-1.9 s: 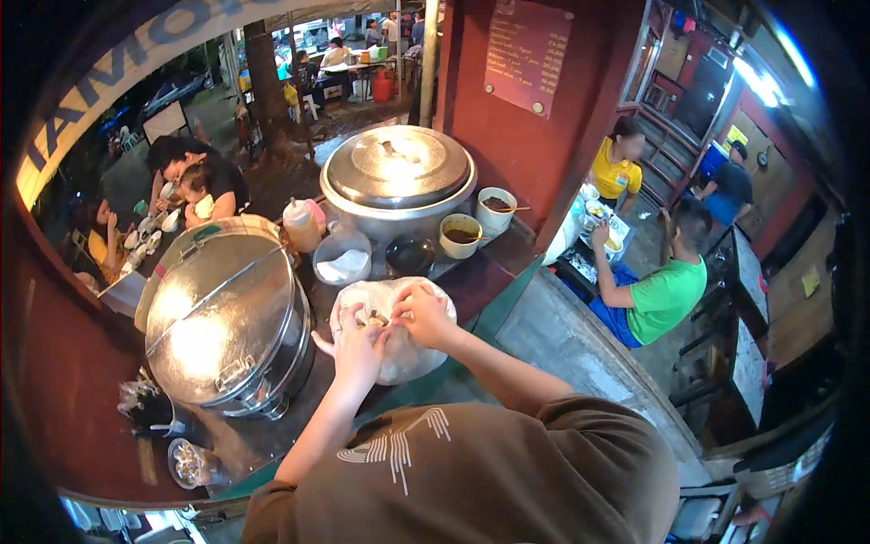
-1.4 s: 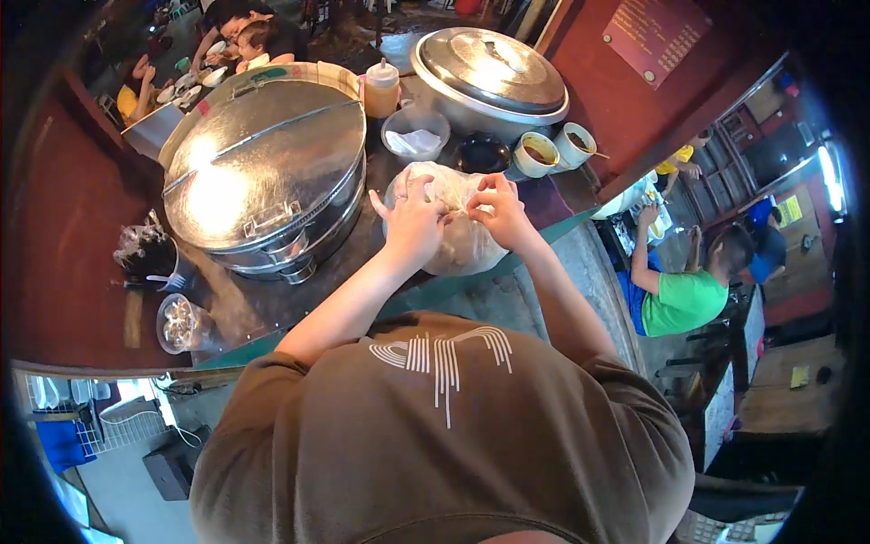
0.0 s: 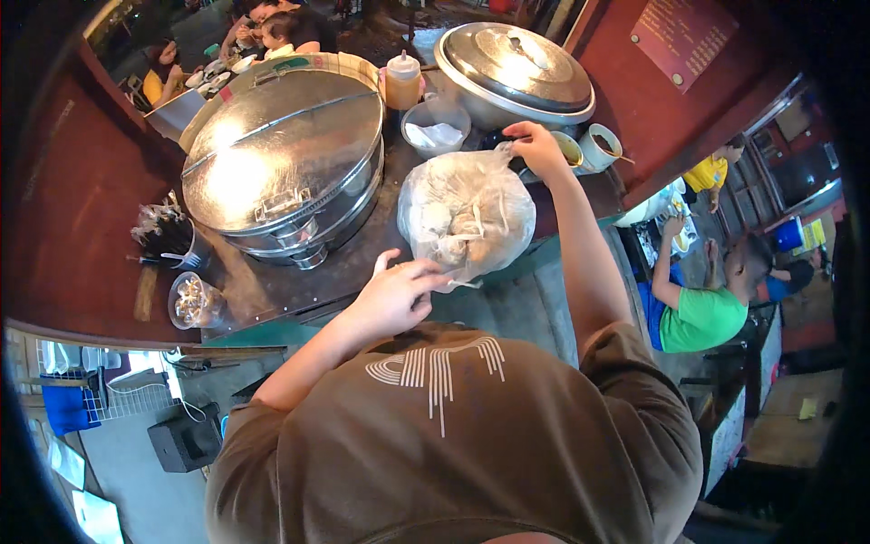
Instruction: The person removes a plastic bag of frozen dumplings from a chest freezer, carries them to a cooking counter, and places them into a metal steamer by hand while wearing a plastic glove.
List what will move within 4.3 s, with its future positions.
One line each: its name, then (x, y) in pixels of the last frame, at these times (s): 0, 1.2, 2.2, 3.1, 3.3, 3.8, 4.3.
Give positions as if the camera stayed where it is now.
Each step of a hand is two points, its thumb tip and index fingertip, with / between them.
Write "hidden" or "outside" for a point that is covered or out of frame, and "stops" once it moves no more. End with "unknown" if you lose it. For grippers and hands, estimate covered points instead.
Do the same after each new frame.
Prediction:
small clear plastic bag: hidden hidden (431, 141) (410, 136) (442, 106) (449, 132) (448, 159)
left hand: (426, 292)/(444, 281) (404, 139)/(398, 134) (421, 137)/(406, 126) (411, 107)/(391, 98) (436, 71)/(427, 63) (453, 102)/(424, 72) (396, 134)/(401, 135)
right hand: (516, 143)/(509, 133) (586, 230)/(582, 227) (454, 133)/(450, 125) (410, 127)/(401, 129) (445, 117)/(439, 117) (448, 104)/(441, 65) (493, 99)/(490, 87)

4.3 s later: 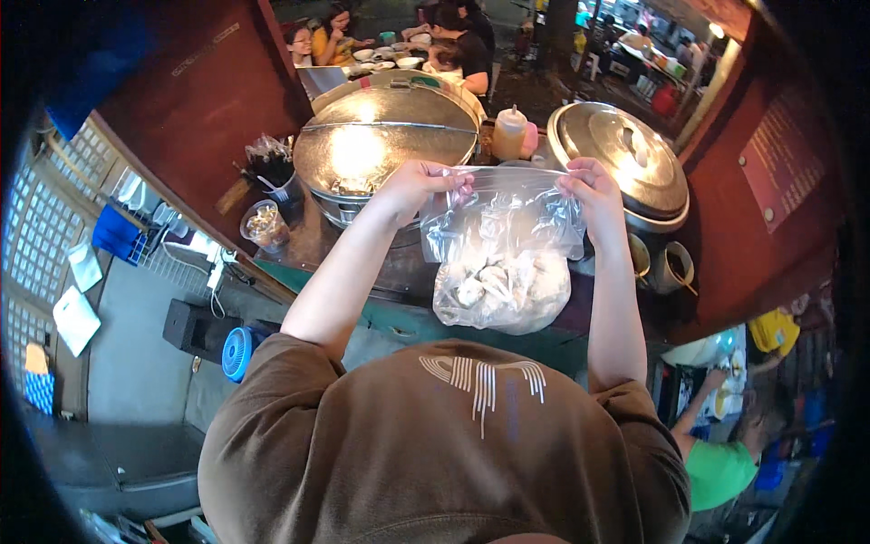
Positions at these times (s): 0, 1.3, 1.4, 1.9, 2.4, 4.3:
small clear plastic bag: (503, 214) (558, 380) (566, 372) (606, 324) (611, 350) (521, 266)
left hand: (465, 174)/(472, 177) (572, 349)/(571, 355) (572, 332)/(575, 336) (567, 341)/(595, 304) (597, 384)/(637, 354) (475, 178)/(472, 188)
right hand: (565, 175)/(568, 163) (564, 383)/(568, 389) (588, 383)/(587, 390) (612, 368)/(609, 358) (638, 371)/(622, 335) (510, 269)/(514, 251)

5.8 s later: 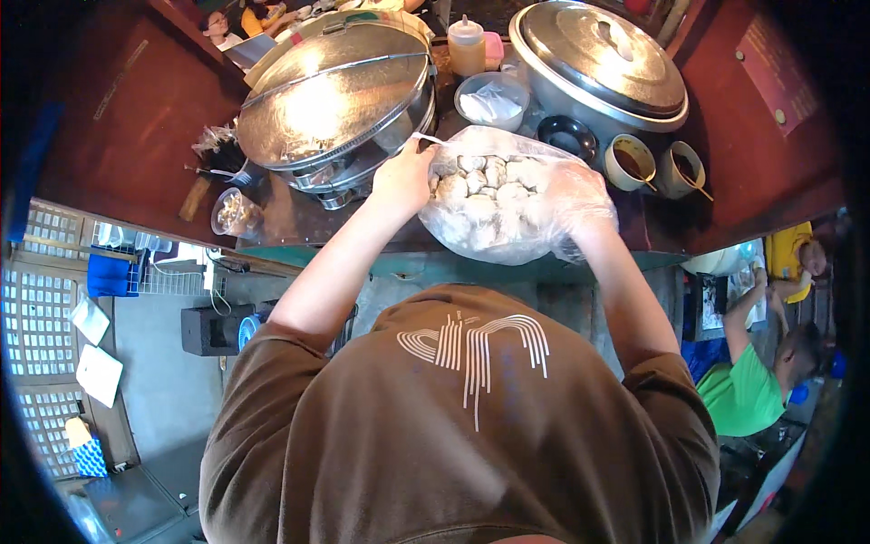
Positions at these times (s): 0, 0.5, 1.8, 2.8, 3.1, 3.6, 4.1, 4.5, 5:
plastic bag of dumplings: (506, 194) (498, 190) (501, 191) (501, 191) (501, 191) (503, 191) (505, 190) (503, 198) (481, 173)
hinged metal steamer lid: (333, 79) (333, 79) (336, 58) (325, 97) stops
small clear plastic bag: (574, 204) (480, 196) (491, 195) (495, 203) (487, 203) (476, 194) (480, 192) (509, 151) (401, 10)
left hand: (425, 175)/(432, 154) (422, 222)/(430, 199) (284, 11)/outside (319, 223)/(307, 213) (367, 223)/(360, 211) (429, 215)/(419, 207) (435, 213)/(426, 203) (424, 216)/(424, 206) (400, 258)/(403, 249)
right hand: (537, 191)/(550, 176) (445, 192)/(462, 169) (461, 206)/(471, 187) (457, 195)/(470, 169) (454, 203)/(457, 185) (449, 200)/(450, 189) (450, 205)/(441, 180) (472, 171)/(460, 144) (389, 15)/(381, 10)

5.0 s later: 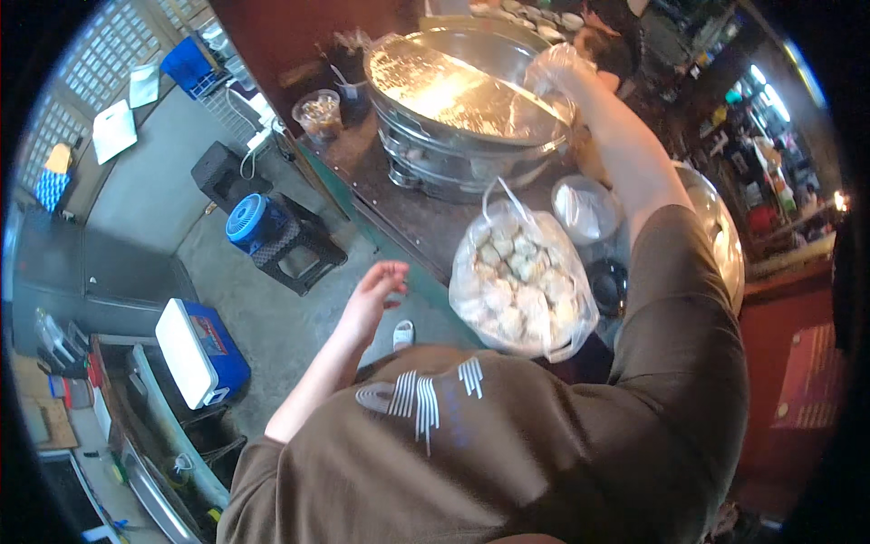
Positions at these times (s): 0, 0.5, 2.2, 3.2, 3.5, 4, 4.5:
plastic bag of dumplings: (522, 282) (522, 282) (523, 293) (522, 277) (525, 294) (526, 301) (525, 281)
small clear plastic bag: (557, 71) (521, 60) (549, 230) (554, 79) (538, 237) (528, 238) (538, 74)
left hand: (399, 274)/(407, 268) (410, 292)/(412, 275) (444, 238)/(466, 183) (443, 258)/(446, 230) (454, 249)/(451, 202) (445, 249)/(453, 195) (445, 252)/(451, 200)
right hand: (545, 67)/(542, 58) (486, 56)/(481, 47) (506, 228)/(496, 211) (510, 74)/(501, 76) (502, 237)/(494, 232) (509, 232)/(505, 224) (511, 72)/(513, 71)

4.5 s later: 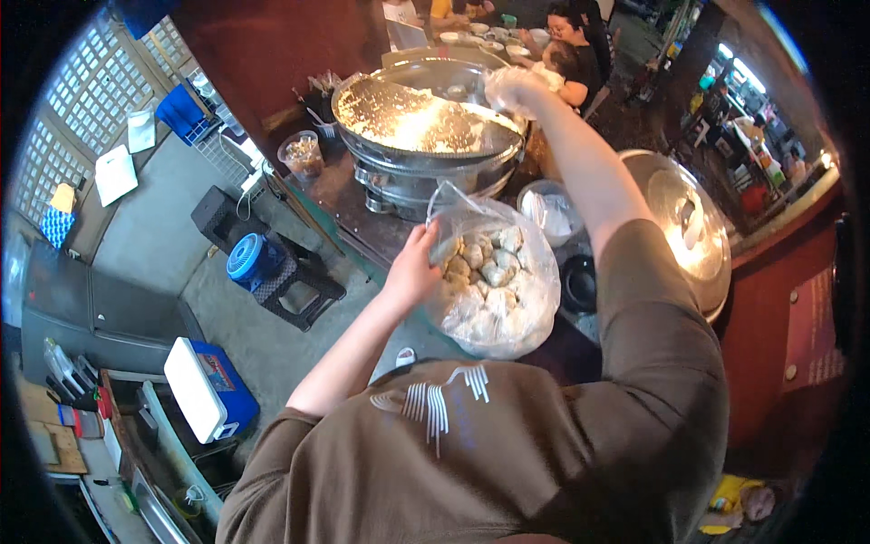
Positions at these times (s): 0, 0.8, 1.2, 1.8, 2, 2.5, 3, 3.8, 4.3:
small clear plastic bag: (517, 90) (542, 187) (495, 266) (509, 251) (501, 262) (505, 252) (526, 99) (517, 234) (474, 294)
left hand: (432, 265)/(435, 215) (443, 282)/(439, 262) (441, 302)/(439, 290) (441, 300)/(440, 297) (439, 300)/(439, 298) (439, 298)/(439, 296) (441, 303)/(441, 300) (433, 315)/(433, 274) (438, 308)/(423, 253)
right hand: (491, 90)/(494, 90) (505, 181)/(495, 179) (478, 286)/(473, 270) (488, 252)/(474, 239) (490, 265)/(479, 252) (489, 264)/(481, 246) (499, 91)/(493, 77) (477, 250)/(464, 237) (453, 308)/(443, 279)

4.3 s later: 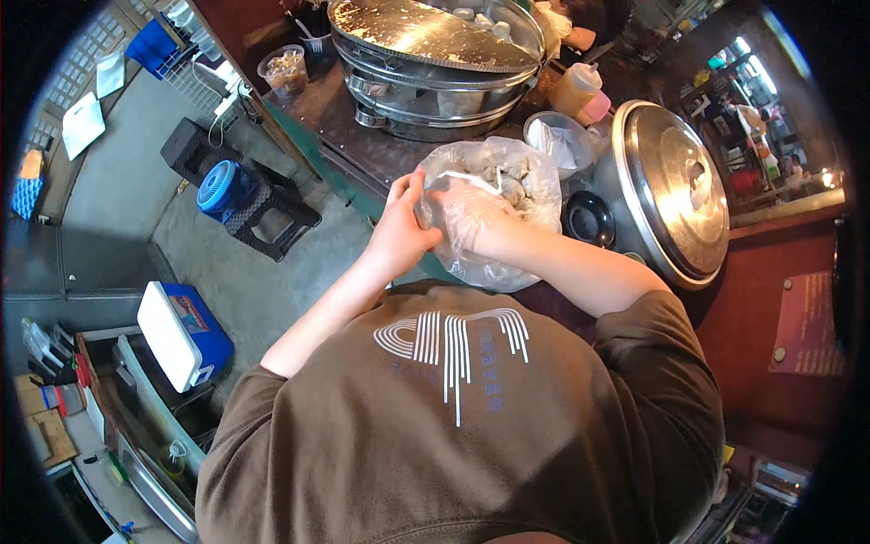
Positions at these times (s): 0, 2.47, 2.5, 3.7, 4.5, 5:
plastic bag of dumplings: (489, 214) (485, 216) (488, 211) (497, 211) (490, 211) (512, 210)
small clear plastic bag: (473, 218) (535, 175) (531, 184) (532, 238) (533, 227) (562, 28)
left hand: (435, 231)/(419, 170) (439, 224)/(442, 179) (441, 222)/(443, 181) (457, 290)/(464, 293) (469, 283)/(475, 284) (480, 276)/(492, 274)
right hand: (450, 231)/(439, 200) (501, 155)/(498, 147) (494, 183)/(491, 179) (517, 245)/(519, 238) (516, 236)/(498, 222) (531, 13)/(524, 9)

